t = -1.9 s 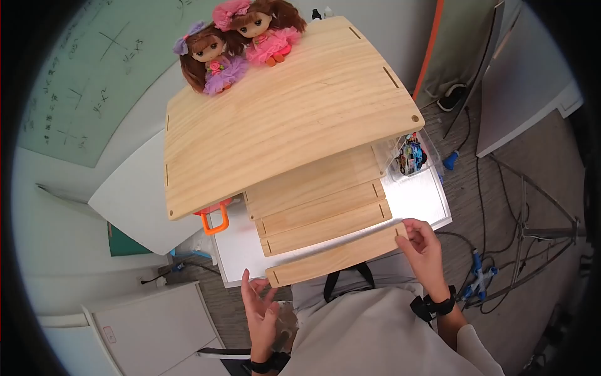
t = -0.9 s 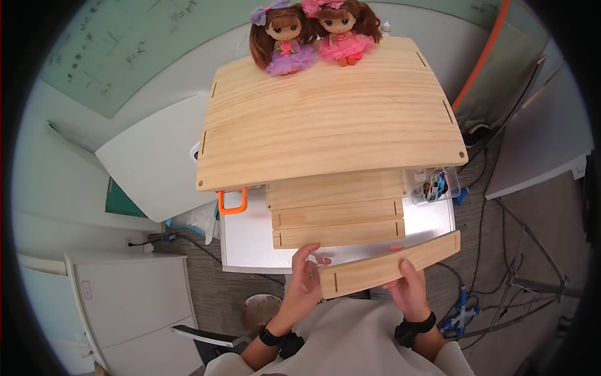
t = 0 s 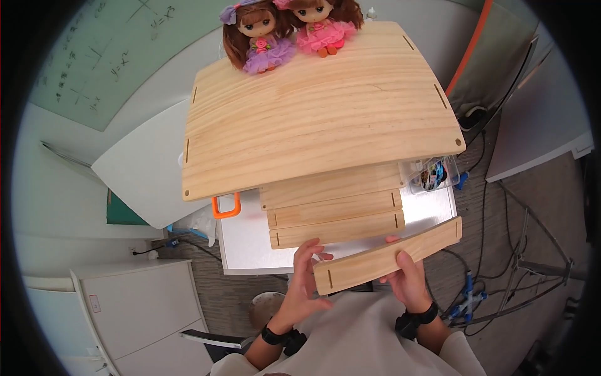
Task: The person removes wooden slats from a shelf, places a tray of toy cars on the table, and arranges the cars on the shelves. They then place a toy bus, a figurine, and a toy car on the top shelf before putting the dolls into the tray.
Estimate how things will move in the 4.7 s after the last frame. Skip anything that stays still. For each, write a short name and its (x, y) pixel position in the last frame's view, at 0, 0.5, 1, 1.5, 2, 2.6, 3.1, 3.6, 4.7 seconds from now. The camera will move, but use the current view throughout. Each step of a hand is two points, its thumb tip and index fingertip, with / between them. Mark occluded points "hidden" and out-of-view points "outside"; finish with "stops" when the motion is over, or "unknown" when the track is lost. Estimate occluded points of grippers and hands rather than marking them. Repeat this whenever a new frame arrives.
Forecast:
narrow wooden slat with end slots: (391, 259) (390, 268) (393, 268) (390, 269) (382, 272) (335, 283) (283, 248) (282, 241) (341, 263)
left hand: (338, 299)/(321, 245) (310, 295)/(322, 259) (319, 287)/(324, 267) (319, 293)/(327, 272) (314, 283)/(316, 272) (249, 301)/(258, 287) (205, 292)/(228, 282) (209, 280)/(230, 269) (263, 301)/(263, 273)
right hand: (398, 252)/(385, 238) (392, 266)/(380, 249) (390, 266)/(380, 251) (385, 267)/(375, 253) (373, 272)/(364, 260) (342, 296)/(335, 274) (354, 215)/(353, 191) (383, 245)/(382, 231) (419, 219)/(397, 220)

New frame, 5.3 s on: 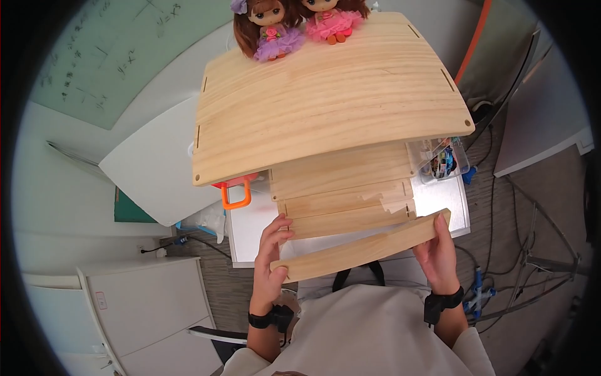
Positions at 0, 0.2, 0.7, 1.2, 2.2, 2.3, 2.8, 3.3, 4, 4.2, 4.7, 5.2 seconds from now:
narrow wooden slat with end slots: (362, 250) (356, 245) (353, 236) (359, 238) (360, 241) (361, 241) (365, 241) (368, 238) (367, 237) (367, 236) (369, 235) (372, 235)
clear stepped acrylic support: (392, 197) (392, 197) (392, 197) (392, 197) (410, 206) (412, 214) (420, 247) hidden hidden hidden hidden hidden
left hand: (287, 267)/(294, 233) (276, 250)/(286, 220) (320, 265)/(299, 244) (361, 241)/(389, 210) (352, 249)/(387, 213) (351, 249)/(387, 213) (351, 249)/(389, 215) (348, 246)/(388, 207) (350, 246)/(389, 206) (351, 243)/(390, 205) (354, 239)/(392, 204) (354, 239)/(393, 204)
right hand: (439, 213)/(421, 219) (437, 212)/(414, 220) (434, 219)/(408, 229) (416, 244)/(404, 242) (413, 215)/(418, 199) (416, 218)/(417, 207) (435, 246)/(424, 257) (423, 246)/(416, 262) (423, 249)/(414, 265) stops

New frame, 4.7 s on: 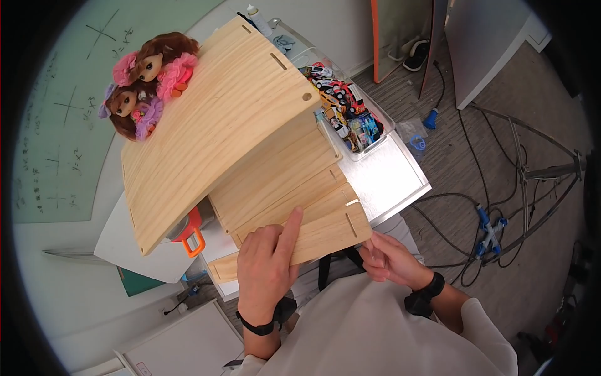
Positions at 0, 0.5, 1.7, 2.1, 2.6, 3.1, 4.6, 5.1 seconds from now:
narrow wooden slat with end slots: (293, 243) (295, 243) (290, 234) (284, 231) (275, 211) (263, 185) (233, 199) (233, 199)
clear stepped acrylic support: hidden hidden (366, 228) (361, 223) (354, 218) (343, 186) (349, 184) (331, 174)
left hand: (286, 251)/(298, 208) (286, 250)/(299, 207) (289, 244)/(298, 197) (284, 241)/(292, 195) (272, 229)/(279, 176) (265, 202)/(269, 152) (247, 259)/(242, 268) (238, 250)/(238, 258)
right hand: (374, 232)/(371, 252) (374, 232)/(372, 253) (375, 246)/(362, 243) (371, 254)/(362, 245) (368, 240)/(355, 238) (366, 220)/(355, 212) (355, 220)/(372, 218) (344, 202)/(358, 204)

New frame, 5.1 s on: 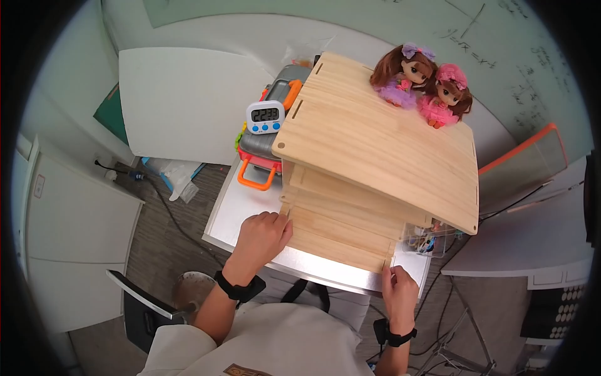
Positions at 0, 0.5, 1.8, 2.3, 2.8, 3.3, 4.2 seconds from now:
left hand: (287, 224)/(279, 229) (286, 235)/(280, 230) (312, 214)/(314, 189) (313, 213)/(313, 190) (313, 208)/(312, 186) (313, 209)/(313, 187) (287, 221)/(290, 205)
right hand: (387, 269)/(391, 277) (389, 274)/(393, 275) (379, 249)/(401, 236) (382, 241)/(403, 229) (383, 239)/(405, 229) (383, 238)/(403, 228) (394, 264)/(399, 253)

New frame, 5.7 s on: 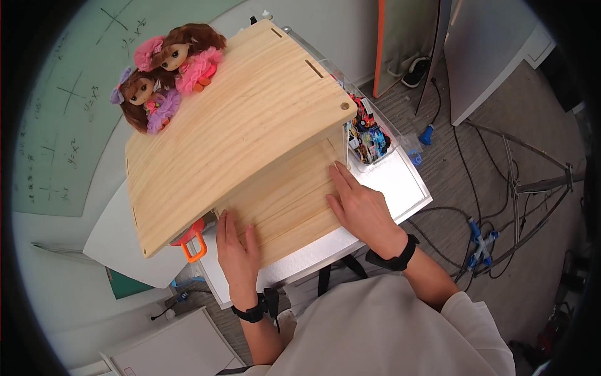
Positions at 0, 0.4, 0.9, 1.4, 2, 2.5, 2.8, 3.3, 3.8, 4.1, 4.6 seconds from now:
narrow wooden slat with end slots: (296, 235) (296, 235) (296, 235) (295, 237) (296, 242) (300, 243) (303, 253) (303, 260) (315, 251) (311, 255) (278, 269)
right hand: (332, 197)/(337, 170) (358, 207)/(356, 189) (367, 201)/(363, 189) (366, 199)/(359, 191) (367, 201)/(359, 194) (368, 202)/(361, 195) (367, 203)/(361, 197) (372, 204)/(364, 194) (330, 269)/(329, 272) (317, 264)/(315, 275) (277, 256)/(279, 253)

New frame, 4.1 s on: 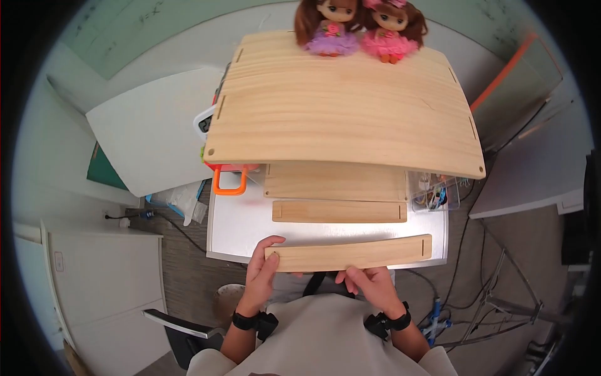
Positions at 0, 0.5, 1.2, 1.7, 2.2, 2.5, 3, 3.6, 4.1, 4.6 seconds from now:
narrow wooden slat with end slots: (349, 255) (311, 252) (305, 253) (307, 252) (310, 250) (309, 250) (309, 250) (324, 251) (350, 257) (368, 253)
left hand: (274, 254)/(280, 237) (259, 244)/(265, 235) (263, 246)/(264, 234) (262, 245)/(268, 234) (264, 244)/(269, 233) (264, 243)/(269, 233) (265, 243)/(269, 232) (257, 240)/(264, 232) (277, 246)/(282, 232) (298, 237)/(305, 221)
right hand: (350, 266)/(340, 274) (326, 240)/(322, 238) (266, 164)/(292, 147) (265, 164)/(289, 148) (269, 176)/(288, 137) (270, 175)/(285, 135) (279, 182)/(293, 143) (377, 268)/(368, 273) (380, 265)/(364, 284) (395, 254)/(379, 272)

